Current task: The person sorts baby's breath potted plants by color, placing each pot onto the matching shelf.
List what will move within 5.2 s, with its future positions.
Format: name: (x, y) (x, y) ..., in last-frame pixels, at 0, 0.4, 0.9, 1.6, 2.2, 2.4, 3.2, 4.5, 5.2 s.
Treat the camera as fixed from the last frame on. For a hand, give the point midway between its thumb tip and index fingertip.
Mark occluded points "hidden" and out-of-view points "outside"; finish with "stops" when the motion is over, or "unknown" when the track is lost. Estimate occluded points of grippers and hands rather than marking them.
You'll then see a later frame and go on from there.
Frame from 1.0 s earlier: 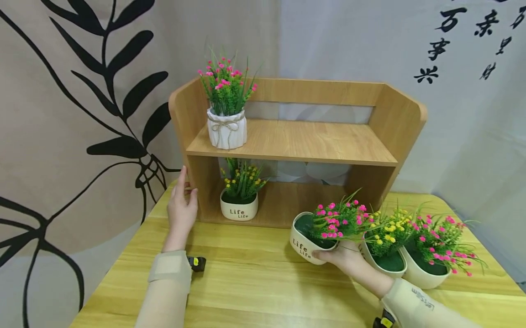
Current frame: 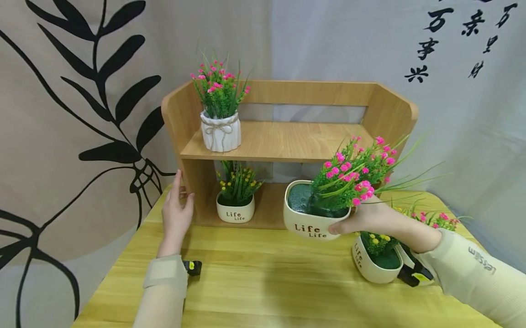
cream oval pot with pink flowers: (320, 206) (324, 192) (318, 173) (319, 136) (311, 112) (307, 108) (297, 105) (284, 118) (283, 124)
right hand: (322, 219) (328, 196) (319, 170) (320, 126) (313, 104) (309, 102) (296, 101) (285, 114) (284, 121)

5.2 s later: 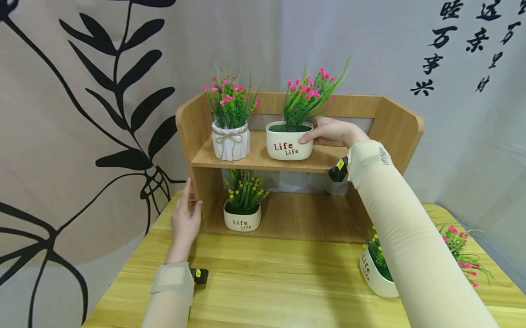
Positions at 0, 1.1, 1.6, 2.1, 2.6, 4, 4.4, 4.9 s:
cream oval pot with yellow flowers: (377, 268) (377, 268) (377, 268) (377, 268) (377, 268) (377, 268) (377, 268) (389, 262)
right hand: (292, 130) (297, 132) (320, 136) (337, 180) (328, 277) (404, 278) (399, 273) (388, 264)

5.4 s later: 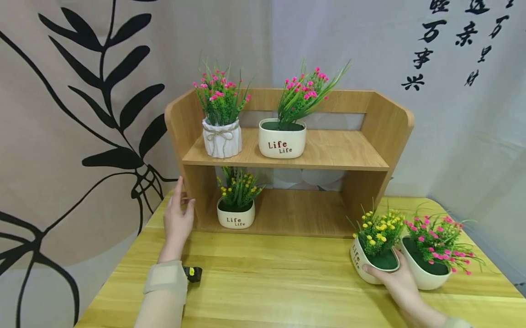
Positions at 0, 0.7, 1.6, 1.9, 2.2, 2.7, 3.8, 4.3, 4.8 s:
cream oval pot with yellow flowers: (376, 254) (378, 257) (380, 261) (378, 263) (374, 267) (362, 269) (320, 264) (312, 249) (306, 233)
right hand: (374, 256) (378, 259) (380, 264) (377, 268) (374, 273) (361, 271) (326, 263) (313, 250) (307, 232)

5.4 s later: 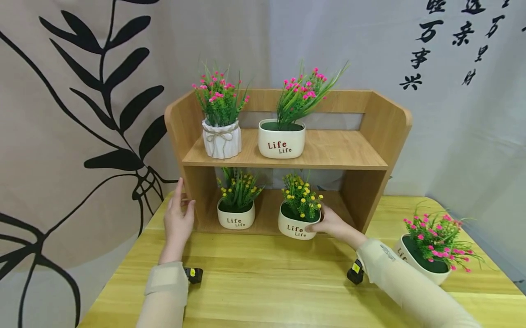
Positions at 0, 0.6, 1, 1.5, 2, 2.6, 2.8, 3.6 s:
right hand: (301, 214) (296, 205) (297, 205) (297, 206) (295, 208) (308, 208) (316, 212) (423, 192)

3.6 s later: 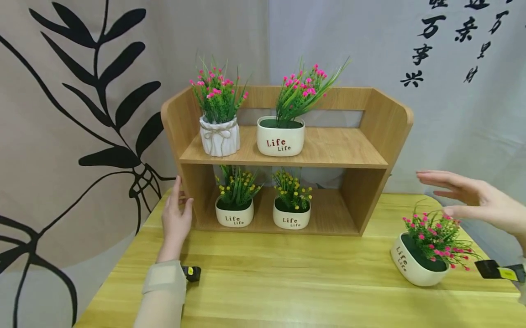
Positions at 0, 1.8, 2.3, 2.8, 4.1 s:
cream oval pot with pink flowers: (422, 255) (420, 255) hidden hidden (413, 241)
right hand: (424, 191) (437, 265) unknown

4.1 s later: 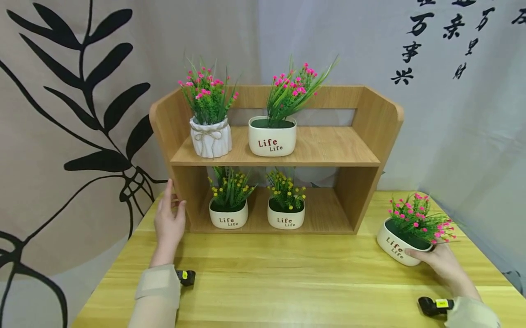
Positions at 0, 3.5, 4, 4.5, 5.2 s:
cream oval pot with pink flowers: (406, 238) hidden hidden hidden (354, 140)

